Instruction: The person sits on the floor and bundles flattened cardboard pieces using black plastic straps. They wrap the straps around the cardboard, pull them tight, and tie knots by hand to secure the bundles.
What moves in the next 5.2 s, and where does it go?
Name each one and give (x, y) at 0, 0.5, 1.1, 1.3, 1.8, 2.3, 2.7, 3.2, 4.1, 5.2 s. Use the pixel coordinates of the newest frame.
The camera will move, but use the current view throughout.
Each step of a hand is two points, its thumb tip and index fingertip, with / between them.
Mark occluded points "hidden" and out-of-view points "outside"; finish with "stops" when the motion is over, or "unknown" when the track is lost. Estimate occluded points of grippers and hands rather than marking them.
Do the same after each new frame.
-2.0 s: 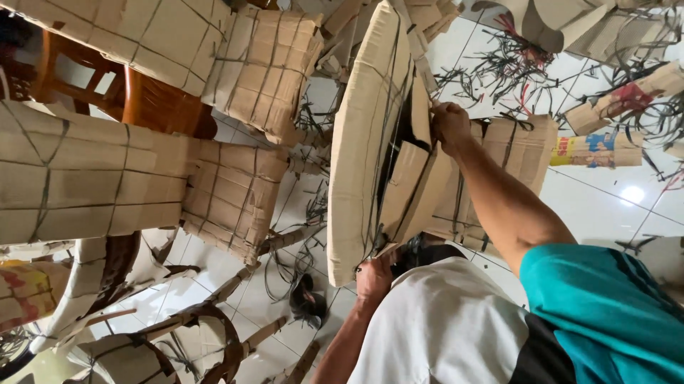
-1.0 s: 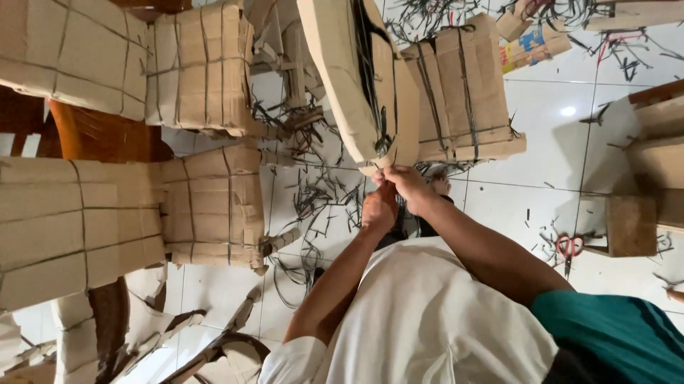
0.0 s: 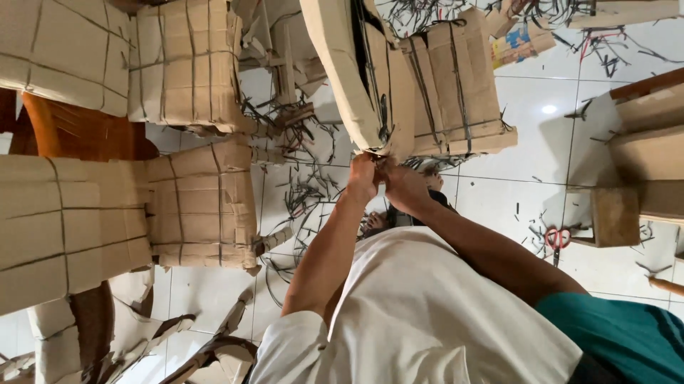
black plastic strap: (381, 162) (385, 170) (384, 169) (385, 174) (385, 167) (383, 162) (383, 164) (379, 164) (384, 163) (397, 184)
right hand: (388, 174)/(382, 168) (385, 182)/(376, 176) (394, 182)/(388, 167) (396, 182)/(389, 171) (392, 169)/(388, 173) (392, 158)/(390, 159) (393, 162)/(390, 159) (383, 165)/(387, 160) (393, 167)/(388, 160) (403, 212)/(405, 218)

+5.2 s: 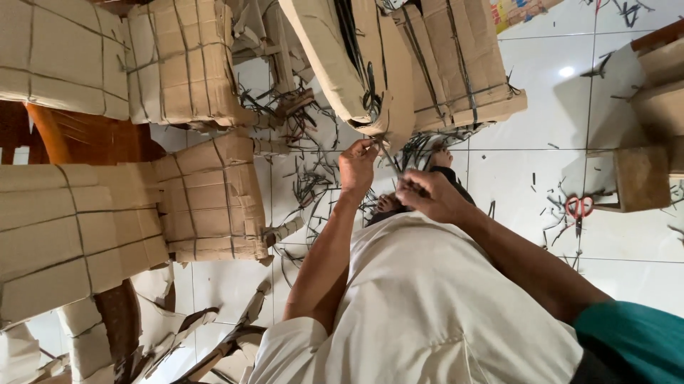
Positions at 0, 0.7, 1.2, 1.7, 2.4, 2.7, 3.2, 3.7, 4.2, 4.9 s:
black plastic strap: (391, 160) (400, 163) (403, 164) (396, 146) (379, 139) (388, 135) (375, 130) (383, 118) (383, 88) (379, 109)
left hand: (378, 146)/(381, 141) (375, 145)/(377, 141) (375, 146)/(378, 141) (376, 146)/(379, 140) (373, 144)/(375, 139) (366, 145)/(373, 148) (352, 136)/(356, 138) (342, 124)/(350, 121) (328, 125)/(337, 118) (360, 145)/(338, 136)
right hand: (398, 188)/(402, 194) (431, 210)/(428, 222) (442, 210)/(442, 204) (464, 202)/(459, 195) (389, 148)/(395, 151) (410, 121)/(405, 136) (420, 88)/(416, 109) (398, 65)/(408, 73) (379, 19)/outside (385, 80)/(389, 89)

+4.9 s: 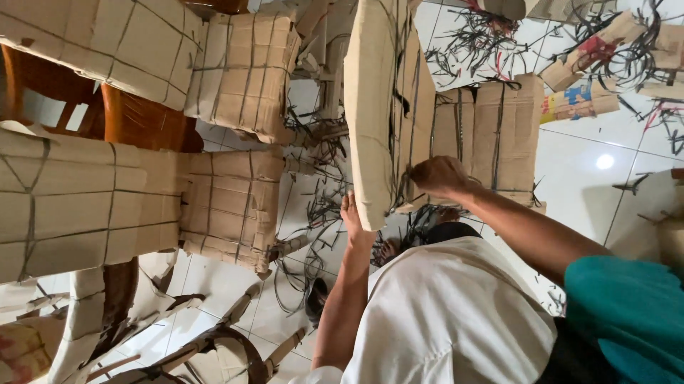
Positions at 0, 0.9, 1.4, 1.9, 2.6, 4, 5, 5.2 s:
black plastic strap: (403, 187) (400, 202) (398, 209) (395, 227) (415, 209) (393, 234) (393, 209) (399, 208)
left hand: (377, 207)/(360, 191) (339, 180)/(348, 177) (363, 204)/(361, 195) (382, 212)/(381, 204) (406, 217)/(389, 230) (399, 217)/(388, 231) (380, 216)/(379, 222) (381, 216)/(377, 231)
right hand: (414, 174)/(416, 180) (418, 183)/(434, 206) (434, 198)/(444, 227) (413, 218)/(418, 226) (435, 150)/(442, 136) (395, 244)/(391, 236) (423, 175)/(420, 186) (442, 187)/(435, 201)

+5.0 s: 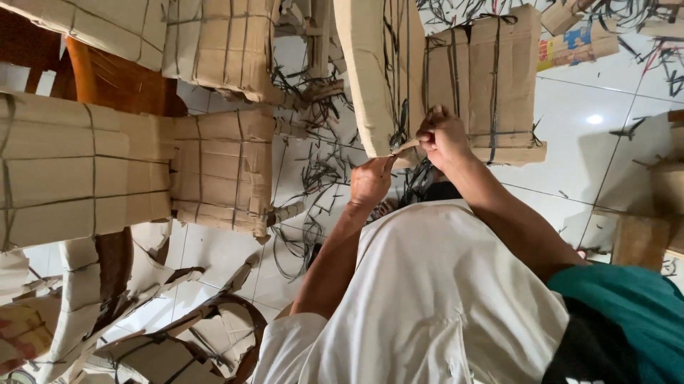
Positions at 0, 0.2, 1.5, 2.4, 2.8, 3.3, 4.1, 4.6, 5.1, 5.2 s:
black plastic strap: (404, 150) (411, 149) (401, 174) (406, 164) (401, 173) (405, 171) (395, 165) (397, 165) (400, 156) (401, 154)
left hand: (391, 160)/(389, 167) (392, 159)/(388, 176) (399, 166)/(394, 170) (393, 168)/(396, 173) (393, 167)/(396, 172) (399, 169)/(397, 179) (394, 166)/(393, 171) (403, 170)/(403, 167) (391, 159)/(391, 165) (390, 156)/(391, 161)
right hand: (435, 113)/(433, 123) (456, 123)/(449, 139) (404, 187)/(398, 190) (415, 160)/(406, 152) (406, 181)/(408, 184) (414, 167)/(413, 182) (404, 171)/(396, 163) (400, 163)/(403, 158) (412, 145)/(413, 146) (412, 143)/(413, 143)

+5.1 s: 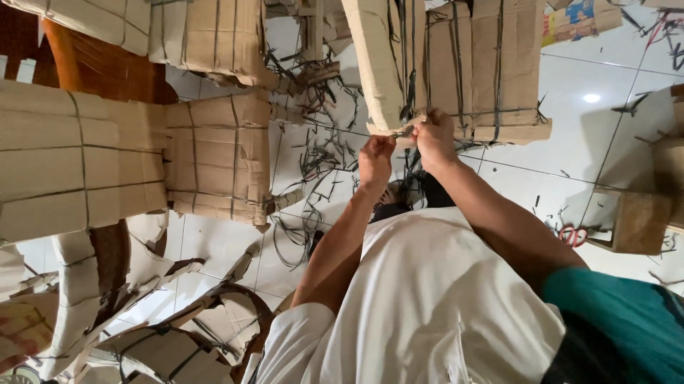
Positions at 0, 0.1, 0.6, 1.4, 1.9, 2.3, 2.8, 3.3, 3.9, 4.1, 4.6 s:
cardboard-wrapped chair: (427, 66) (427, 66) (427, 66) (427, 66) (427, 66) (427, 66) (427, 66) (427, 66) (447, 66) (450, 64) (452, 78)
black plastic strap: (402, 134) (403, 132) (399, 127) (403, 162) (385, 132) (385, 132) hidden hidden hidden hidden hidden
left hand: (394, 137)/(394, 143) (393, 134)/(394, 140) (389, 135)/(387, 150) (412, 184)/(413, 186) (443, 215)/(426, 220) (464, 215)/(456, 212) (472, 160)/(474, 163) (519, 116)/(496, 137) (511, 108)/(484, 116) (506, 103)/(482, 108) (460, 104)/(452, 103)
right hand: (416, 121)/(417, 123) (416, 119)/(417, 119) (421, 111)/(419, 116) (448, 178)/(441, 175) (578, 166)/(564, 165) (593, 146)/(580, 145) (602, 96)/(591, 97) (571, 41)/(571, 44) (532, 56)/(518, 52) (525, 49)/(512, 45) (497, 55)/(479, 56)

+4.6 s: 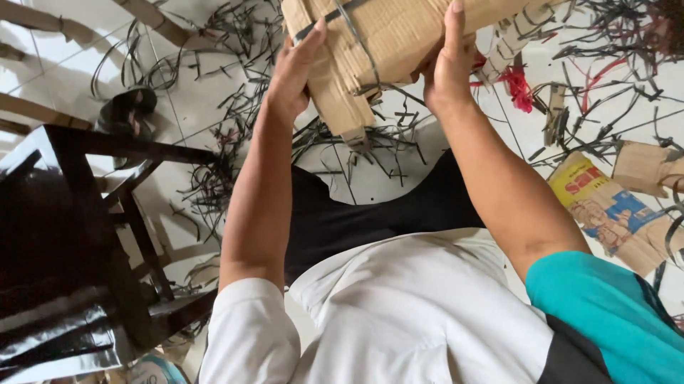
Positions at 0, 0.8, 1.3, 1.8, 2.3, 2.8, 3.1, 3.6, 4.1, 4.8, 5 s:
cardboard-wrapped chair: (390, 27) (368, 22) outside outside outside stops
black plastic strap: hidden (307, 131) (320, 129) (241, 69) (204, 49) outside (398, 39) outside (408, 18) (385, 80) (379, 83)
left hand: (320, 29)/(329, 33) (289, 153)/(293, 147) (305, 142)/(302, 144) (240, 78)/(237, 69) (191, 10)/outside outside (370, 95)/(382, 58) outside/(241, 9) outside (174, 12)/(184, 4) (196, 19)/(204, 13)
right hand: (456, 13)/(444, 15) (428, 9)/outside (432, 4)/outside (432, 2)/(430, 1) (411, 49)/(413, 56) outside/(350, 32) outside outside outside (633, 33)/(617, 29) (552, 24)/(529, 36)

